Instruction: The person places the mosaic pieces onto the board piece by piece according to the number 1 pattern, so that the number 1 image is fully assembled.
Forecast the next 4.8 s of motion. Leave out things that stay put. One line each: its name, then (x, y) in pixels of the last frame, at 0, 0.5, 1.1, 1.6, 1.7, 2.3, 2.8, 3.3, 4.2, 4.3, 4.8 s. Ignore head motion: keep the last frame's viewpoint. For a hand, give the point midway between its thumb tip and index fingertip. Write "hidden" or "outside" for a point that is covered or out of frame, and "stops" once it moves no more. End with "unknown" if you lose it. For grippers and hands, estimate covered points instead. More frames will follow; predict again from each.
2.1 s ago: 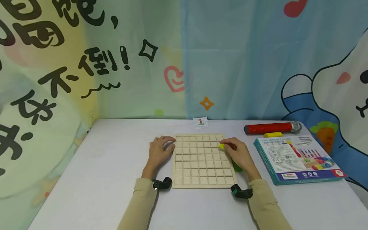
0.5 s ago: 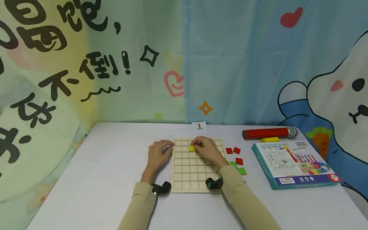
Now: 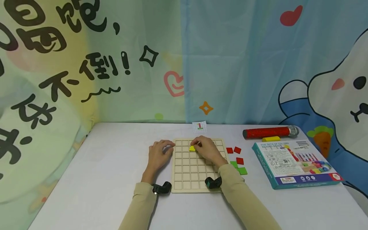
red square mosaic tile: (229, 150) (229, 150) (229, 150) (229, 150) (229, 150) (230, 151) (229, 148) (224, 145) (216, 146) (215, 147) (208, 149)
right hand: (197, 145) (196, 146) (209, 145) (229, 147) (231, 147) (232, 148) (231, 146) (225, 144) (217, 146) (217, 146) (212, 148)

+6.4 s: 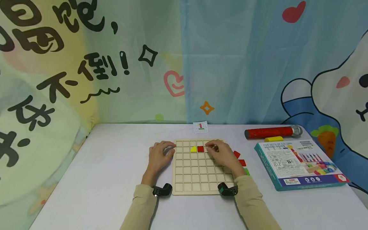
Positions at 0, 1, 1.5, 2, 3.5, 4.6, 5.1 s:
red square mosaic tile: (237, 155) (237, 153) (235, 151) (226, 148) (210, 151) (202, 155) (201, 156)
right hand: (210, 146) (236, 151) (235, 149) (227, 146) (211, 150) (203, 154) (203, 155)

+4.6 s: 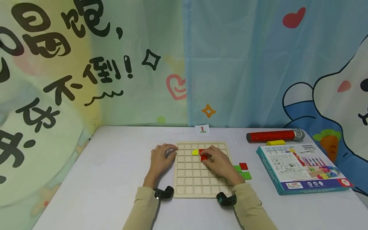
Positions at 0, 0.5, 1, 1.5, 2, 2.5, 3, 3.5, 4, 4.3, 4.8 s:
red square mosaic tile: (243, 166) (243, 166) (243, 166) (243, 166) (242, 163) (240, 161) (239, 159) (239, 159) (238, 158) (236, 157) (233, 156)
right hand: (205, 156) (204, 158) (205, 158) (209, 157) (232, 157) (233, 153) (237, 157) (238, 158) (237, 156) (236, 156) (232, 155)

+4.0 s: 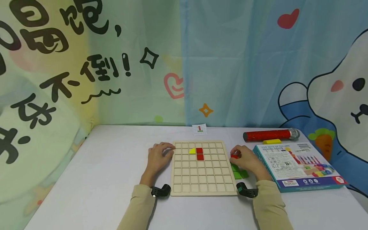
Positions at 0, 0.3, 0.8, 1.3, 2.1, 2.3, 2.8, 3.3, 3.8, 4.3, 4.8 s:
red square mosaic tile: (235, 157) (233, 155) (230, 155) (226, 155) (219, 157) (216, 158) (210, 160) (204, 161) (201, 163) stops
right hand: (234, 155) (233, 155) (229, 154) (226, 154) (219, 157) (216, 157) (210, 159) (205, 162) (202, 163) (205, 162) (224, 157)

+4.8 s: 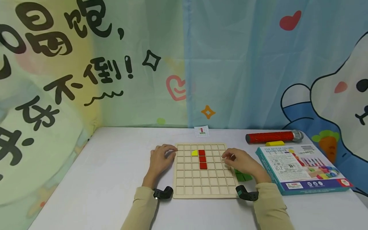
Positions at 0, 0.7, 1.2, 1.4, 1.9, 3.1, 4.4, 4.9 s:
green square mosaic tile: (237, 167) (236, 163) (236, 160) (235, 157) (230, 154) (213, 159) (200, 167) (197, 171)
right hand: (227, 159) (237, 159) (238, 159) (238, 157) (232, 153) (215, 158) (202, 166) (199, 170)

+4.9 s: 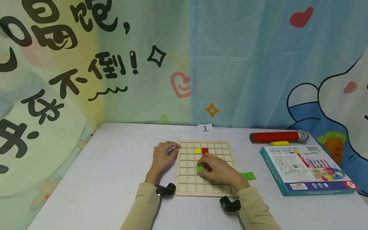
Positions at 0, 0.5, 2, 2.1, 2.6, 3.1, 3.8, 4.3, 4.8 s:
right hand: (202, 168) (202, 169) (202, 168) (203, 166) (220, 164) (240, 171) (245, 175) (245, 174) (241, 172)

